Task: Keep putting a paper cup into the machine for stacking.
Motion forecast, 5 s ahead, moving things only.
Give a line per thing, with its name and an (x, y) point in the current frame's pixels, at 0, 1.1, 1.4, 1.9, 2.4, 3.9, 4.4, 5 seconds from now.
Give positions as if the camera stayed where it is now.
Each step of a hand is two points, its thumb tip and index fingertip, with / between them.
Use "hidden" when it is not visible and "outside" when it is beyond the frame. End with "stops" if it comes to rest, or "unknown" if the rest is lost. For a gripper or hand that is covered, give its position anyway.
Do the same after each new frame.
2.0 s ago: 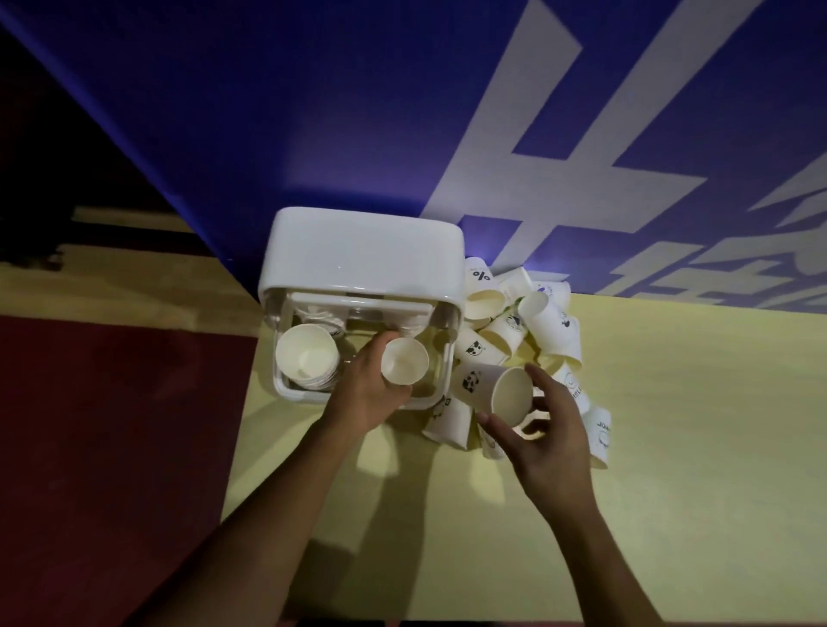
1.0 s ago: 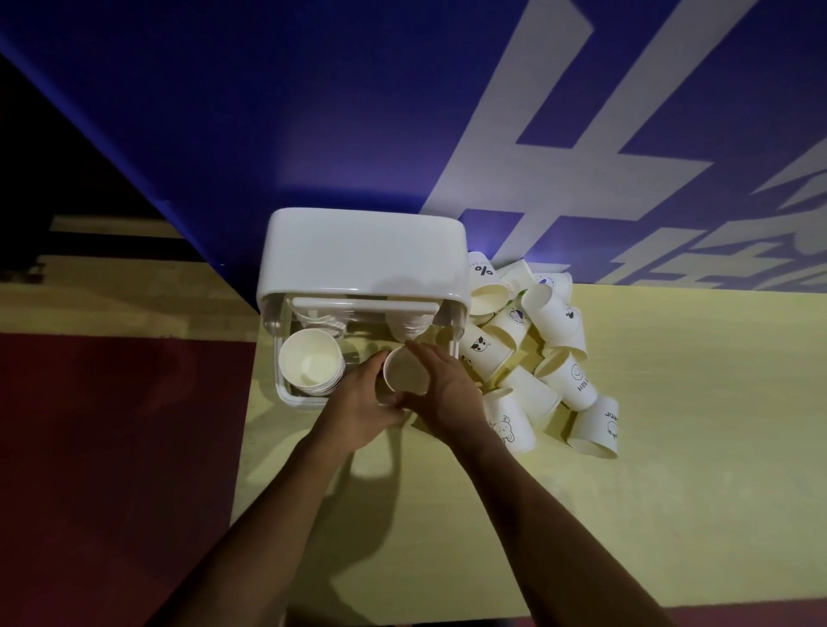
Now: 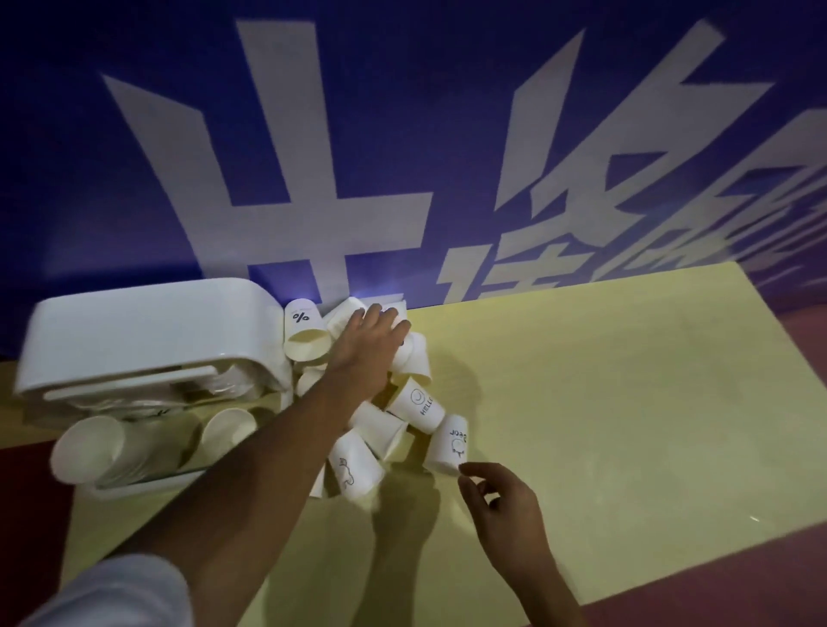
paper cup with small dark print: (384, 340) (394, 427) (358, 448) (184, 463) (222, 437) hidden hidden hidden
paper cup with bear print: (448, 445) (443, 448) (445, 459) (306, 457) (299, 456) (232, 433) stops
paper cup with HELLO smiley: (417, 406) (417, 406) (417, 406) (417, 406) (417, 406) (417, 406) (417, 406) (433, 411)
left hand: (382, 364)/(403, 325) (415, 452)/(379, 404) (375, 476)/(341, 418) (217, 494)/(167, 438) (247, 459)/(216, 406) (207, 476)/(213, 423) (389, 426)/(381, 387) (442, 385)/(395, 376)
right hand: (464, 482)/(459, 472) (458, 450)/(440, 451) (454, 484)/(435, 431) (285, 496)/(325, 418) (275, 492)/(312, 431) (212, 458)/(228, 397) (405, 467)/(396, 457) (507, 444)/(502, 436)

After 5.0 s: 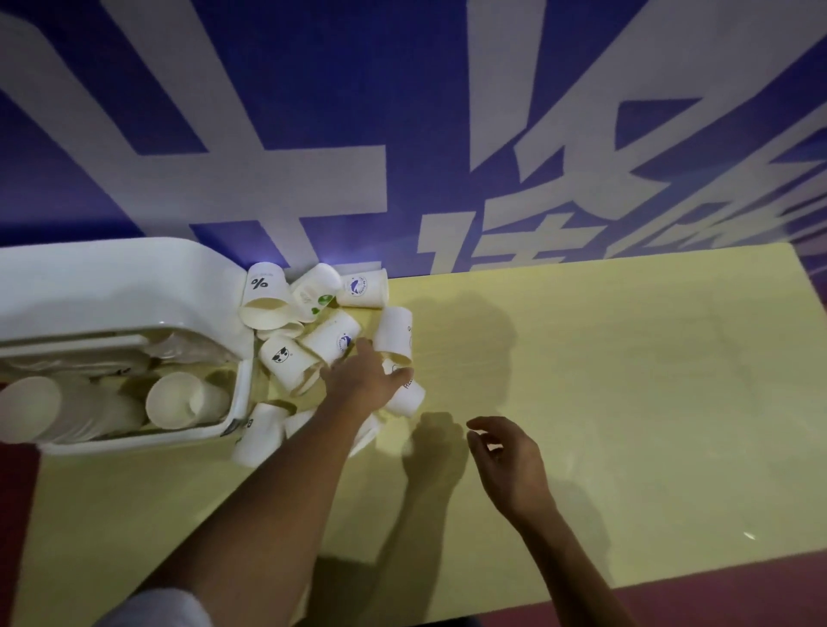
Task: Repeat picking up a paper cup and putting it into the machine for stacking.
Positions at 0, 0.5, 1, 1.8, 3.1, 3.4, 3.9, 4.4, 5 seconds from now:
paper cup with HELLO smiley: (402, 392) (362, 365) (305, 399) (53, 503) (168, 397) (182, 402) stops
white paper cup with faint print: (394, 334) (401, 342) (409, 347) (158, 399) hidden hidden hidden hidden hidden
paper cup with percent sign: (265, 295) (265, 295) (265, 295) (265, 295) (265, 295) (265, 295) (265, 295) (273, 290) (282, 353)
left hand: (412, 366)/(365, 351) (386, 376)/(348, 340) (331, 418)/(296, 374) (82, 527)/(40, 468) (180, 423)/(163, 368) (199, 428)/(175, 371) (291, 340)/(249, 294) (305, 293)/(257, 314) (317, 360)/(262, 332)
right hand: (472, 437)/(466, 429) (415, 355)/(380, 316) (426, 361)/(383, 338) (86, 444)/(111, 383) (178, 403)/(189, 371) (187, 410)/(201, 378) (321, 427)/(306, 425) (408, 429)/(396, 427) (378, 323)/(379, 270)

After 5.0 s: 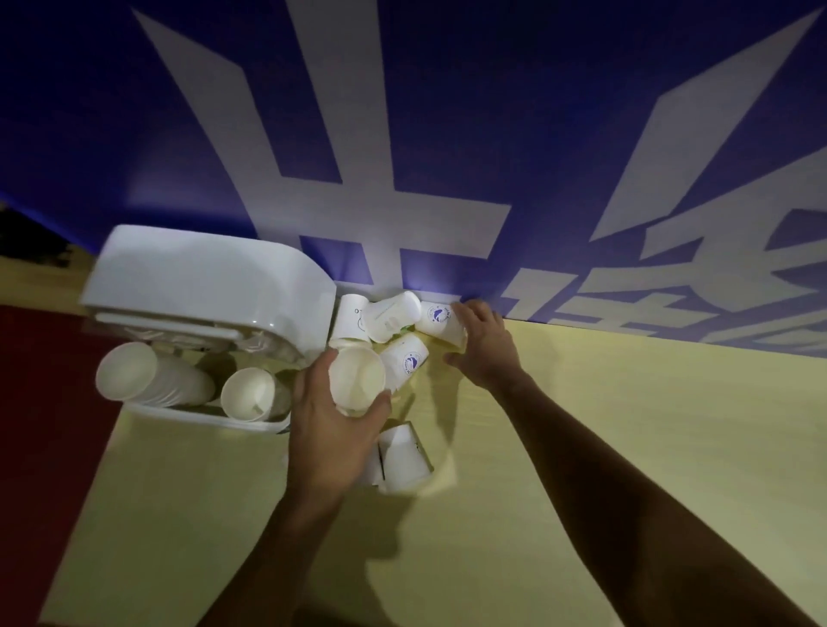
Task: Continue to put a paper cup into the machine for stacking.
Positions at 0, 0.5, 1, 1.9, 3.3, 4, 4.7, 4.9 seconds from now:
paper cup with percent sign: (357, 378) (333, 397) (176, 423) (221, 397) hidden hidden hidden hidden
paper cup with blue logo: (442, 322) (456, 357) (289, 426) (218, 400) (249, 396) (249, 396) (249, 396) hidden
paper cup with animal outline: (371, 464) (371, 464) (371, 464) (371, 464) (363, 455) (335, 498) (158, 471) (110, 478)
paper cup with blue logo: (404, 456) (404, 456) (404, 456) (404, 456) (404, 456) (429, 438) (257, 422) (216, 398)
left hand: (388, 393)/(343, 352) (365, 421)/(320, 372) (205, 456)/(177, 385) (245, 443)/(222, 363) (365, 461)/(357, 489) (361, 511)/(313, 465) (192, 492)/(152, 432) (145, 500)/(107, 440)
right hand: (444, 358)/(457, 306) (439, 372)/(473, 333) (258, 444)/(310, 393) (189, 422)/(232, 370) (428, 555)/(428, 536) (413, 473)/(460, 438) (218, 447)/(273, 385) (172, 421)/(231, 365)

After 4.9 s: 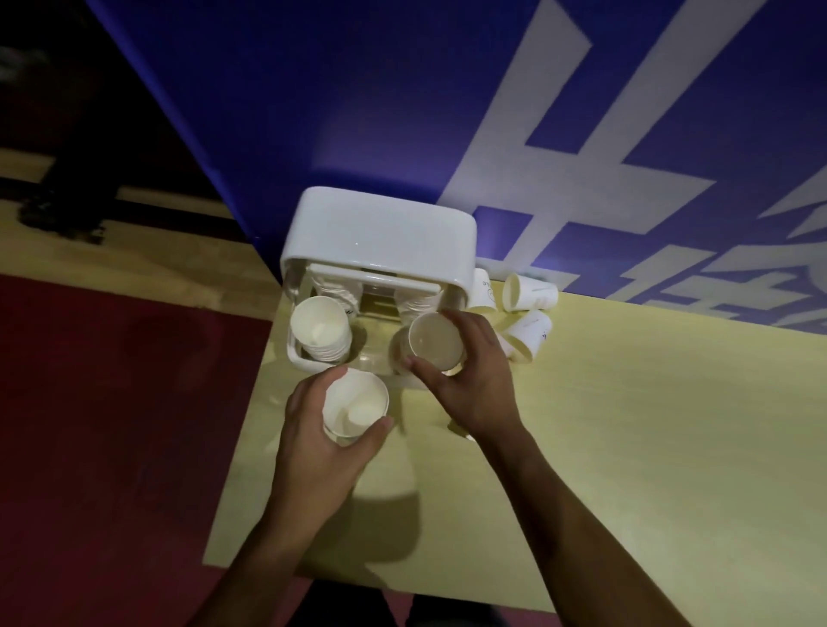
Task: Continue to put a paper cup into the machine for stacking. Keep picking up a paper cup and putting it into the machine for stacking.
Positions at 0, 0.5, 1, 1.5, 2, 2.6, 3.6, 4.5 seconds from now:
paper cup with animal outline: (354, 406) (340, 381) (420, 340) (423, 344) (421, 346) (424, 345) (424, 345) hidden
paper cup with blue logo: (433, 341) (412, 347) hidden hidden hidden hidden hidden hidden
paper cup with bear print: (493, 408) (493, 408) (493, 408) (493, 408) (493, 408) (589, 410) (636, 374) (408, 344)
paper cup with blue logo: (527, 335) (527, 335) (527, 335) (527, 335) (527, 335) (527, 335) (501, 365) (334, 382)
left hand: (389, 425)/(349, 373) (376, 404)/(340, 346) (443, 363)/(415, 304) (438, 367)/(415, 316) (451, 373)/(408, 319) (554, 379)/(529, 333) (529, 383)/(504, 331) (363, 406)/(326, 352)
right hand: (407, 357)/(442, 313) (392, 356)/(421, 324) (440, 348)/(441, 320) (438, 353)/(438, 327) (474, 367)/(473, 347) (556, 434)/(594, 420) (616, 385)/(637, 359) (394, 358)/(424, 325)

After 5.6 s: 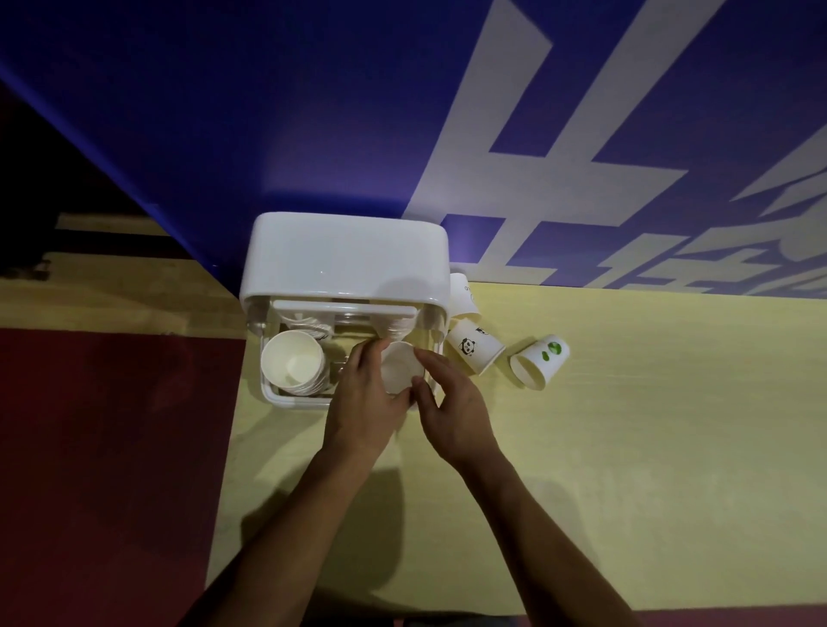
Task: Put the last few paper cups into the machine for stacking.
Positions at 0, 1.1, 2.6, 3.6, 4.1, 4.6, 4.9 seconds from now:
paper cup with green logo: (540, 361) (600, 374) (404, 367) hidden hidden hidden hidden
paper cup with panda print: (474, 345) (480, 334) (325, 442) (397, 372) (398, 369) (398, 359) (398, 359)
paper cup with Smile print: (461, 296) (461, 296) (461, 296) (461, 296) (461, 296) (459, 295) (493, 307)
left hand: (416, 386)/(388, 340) (498, 386)/(520, 332) (364, 464)/(321, 406) (433, 397)/(388, 332) (429, 383)/(382, 353) (417, 431)/(354, 370) (415, 433)/(366, 377)
right hand: (418, 376)/(413, 349) (575, 400)/(589, 356) (389, 387)/(422, 332) (429, 375)/(426, 341) (438, 368)/(425, 351) (445, 293)/(466, 315) (474, 314)/(506, 317)

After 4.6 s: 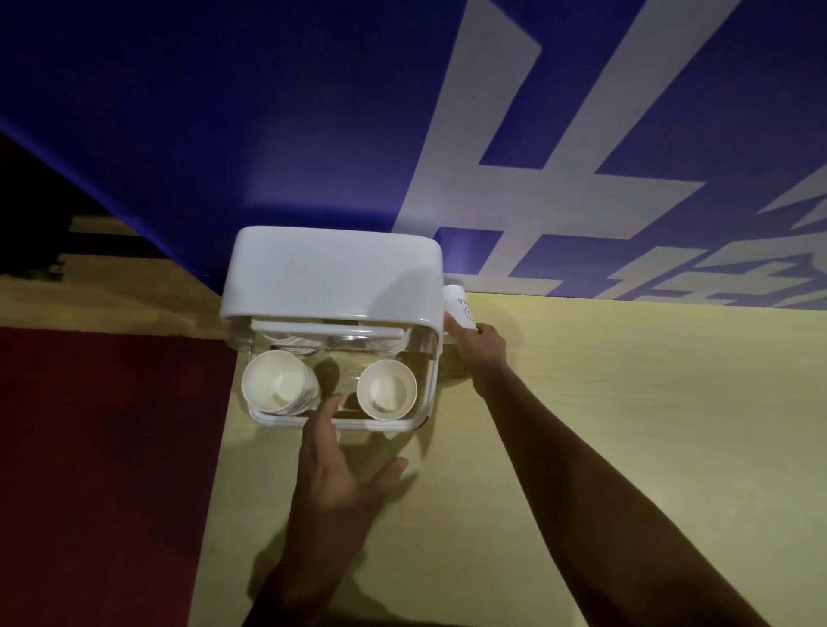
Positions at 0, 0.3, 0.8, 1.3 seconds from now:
paper cup with Smile print: (457, 309) (492, 323) (409, 422) (391, 398)
left hand: (404, 462)/(338, 395) (400, 466)/(349, 405) (380, 427)/(386, 383) (364, 394)/(373, 364)
right hand: (441, 308)/(466, 329) (471, 332)/(506, 334) (360, 465)/(417, 380) (357, 434)/(402, 364)

